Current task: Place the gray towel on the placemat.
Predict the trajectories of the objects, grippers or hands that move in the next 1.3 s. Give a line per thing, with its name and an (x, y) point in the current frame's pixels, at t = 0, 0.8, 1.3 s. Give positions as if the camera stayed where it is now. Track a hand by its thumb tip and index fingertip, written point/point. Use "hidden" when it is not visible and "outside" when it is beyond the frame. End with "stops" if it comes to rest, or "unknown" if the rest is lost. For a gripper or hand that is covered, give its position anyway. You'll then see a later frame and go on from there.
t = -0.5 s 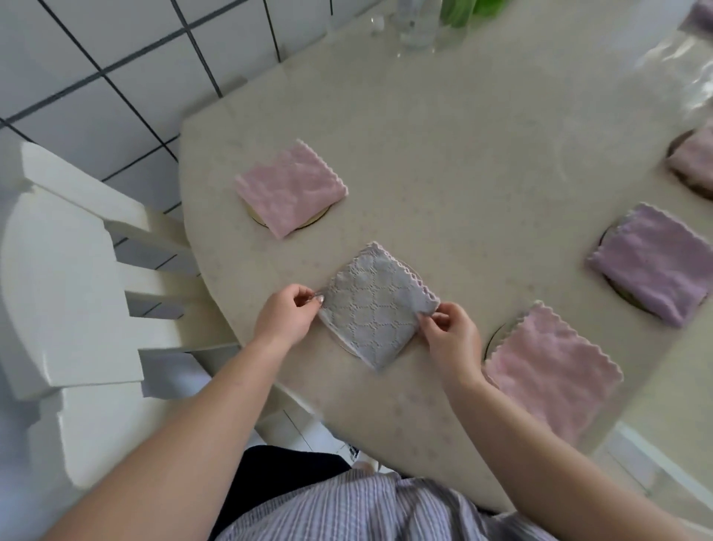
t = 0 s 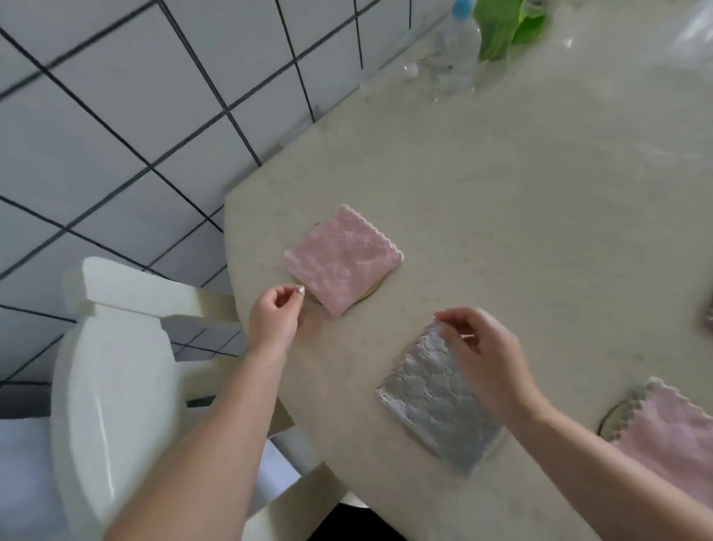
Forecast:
left hand: (300, 287)/(301, 291) (285, 253)/(285, 261) (328, 260)/(320, 247)
right hand: (441, 329)/(433, 320) (339, 297)/(338, 309) (357, 270)/(352, 271)

